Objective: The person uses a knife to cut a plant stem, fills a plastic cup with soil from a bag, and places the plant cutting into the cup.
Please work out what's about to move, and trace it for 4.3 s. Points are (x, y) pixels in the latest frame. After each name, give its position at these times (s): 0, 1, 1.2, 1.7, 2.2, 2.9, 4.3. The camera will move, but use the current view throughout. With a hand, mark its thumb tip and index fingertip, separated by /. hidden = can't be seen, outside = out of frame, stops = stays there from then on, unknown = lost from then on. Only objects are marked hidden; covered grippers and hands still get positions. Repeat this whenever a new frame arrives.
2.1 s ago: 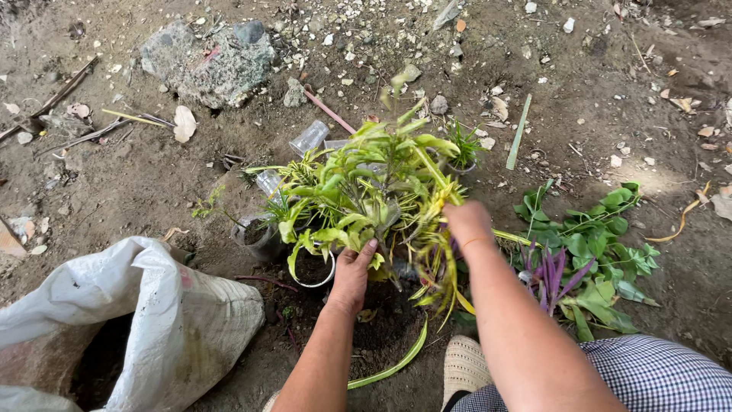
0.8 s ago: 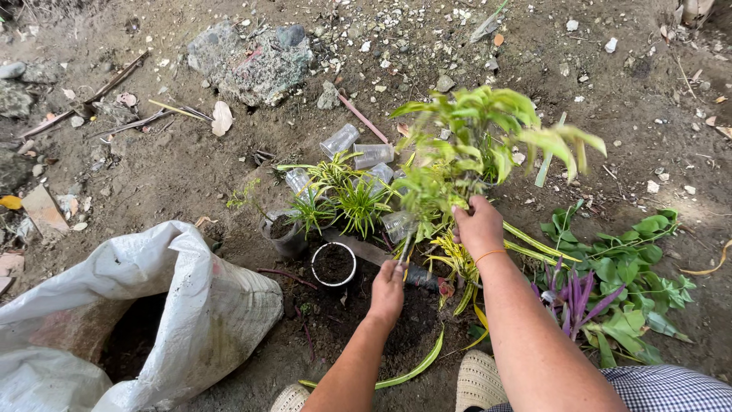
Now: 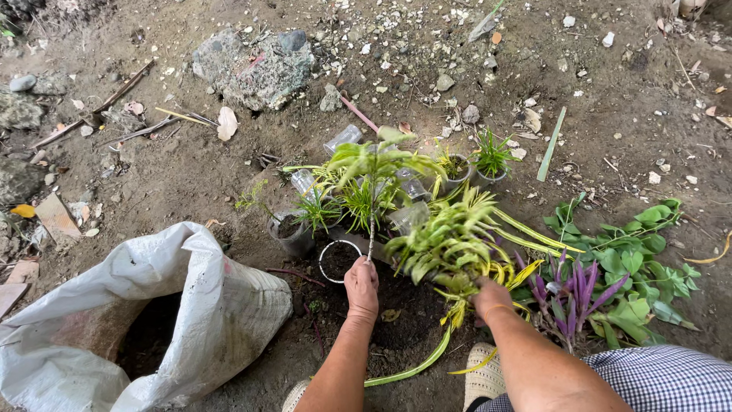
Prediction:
leafy green stem cutting: (373, 172) (342, 194) (330, 215) (316, 223) (328, 224) (323, 219) (303, 215)
bunch of pale green leafy branches: (448, 240) (475, 224) stops
large knife with dark wrapped handle: (413, 254) (413, 254) (413, 254) (388, 256) (389, 261) (398, 273) (398, 273)
left hand: (366, 264)/(369, 277) (358, 252)/(359, 242) (356, 238)/(346, 234) (347, 238)/(346, 237) (355, 237)/(351, 234) (351, 240)/(348, 239) (344, 227)/(345, 226)
right hand: (471, 298)/(475, 282) (366, 235)/(361, 227) (375, 239)/(369, 234) (427, 287)/(418, 279) (418, 292)/(419, 279) (406, 261)/(418, 258) (405, 239)/(402, 234)

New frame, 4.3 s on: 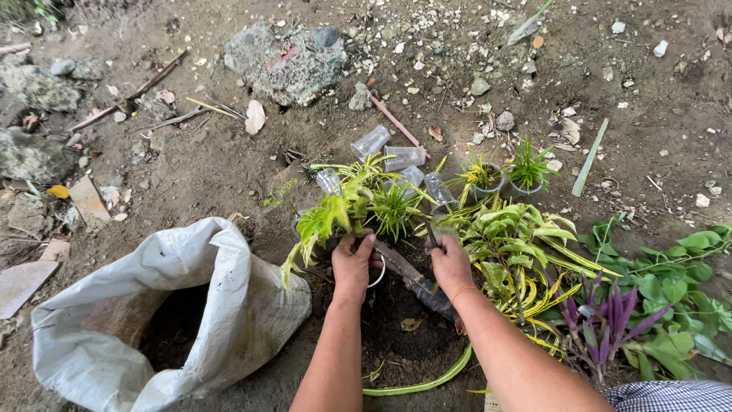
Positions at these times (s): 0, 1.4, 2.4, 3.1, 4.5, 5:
leafy green stem cutting: (332, 220) (310, 226) (308, 220) (309, 220) (302, 232) (312, 243)
small metal cutting tool: (433, 235) (374, 256) (372, 245) (381, 243) (380, 251) (385, 253)
left hand: (372, 236)/(373, 233) (349, 235)/(345, 237) (358, 228)/(351, 243) (365, 236)/(359, 234) (358, 238)/(351, 241) (366, 243)/(357, 245)
right hand: (433, 251)/(429, 245) (383, 269)/(377, 256) (382, 256)/(378, 259) (377, 252)/(378, 239) (378, 257)/(381, 243) (383, 259)/(385, 251)

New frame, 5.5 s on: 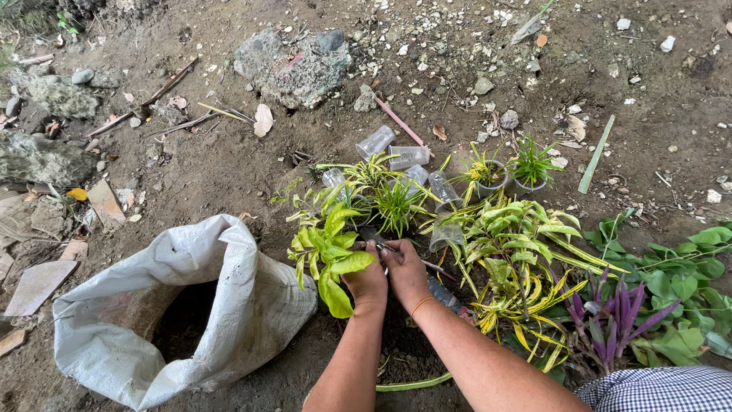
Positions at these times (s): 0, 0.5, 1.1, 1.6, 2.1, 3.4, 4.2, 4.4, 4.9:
leafy green stem cutting: (332, 254) (363, 264) (343, 246) (370, 230) (366, 243) (363, 248) (393, 228) (383, 220) (343, 243)
small metal cutting tool: (388, 248) (393, 254) (399, 260) hidden hidden hidden hidden hidden hidden
left hand: (372, 242)/(369, 247) (362, 252)/(376, 241) (368, 258)/(352, 247) (362, 273)/(339, 256) (346, 265)/(365, 272) (352, 262)/(363, 272) (361, 276)/(362, 263) (370, 273)/(364, 258) (371, 280)/(367, 263)
right hand: (384, 253)/(387, 248) (397, 246)/(392, 247) (399, 256)/(400, 251) (379, 248)/(384, 236) (386, 241)/(378, 241) (371, 261)/(371, 258) (395, 253)/(398, 250) (388, 248)/(402, 236) (376, 260)/(381, 256)

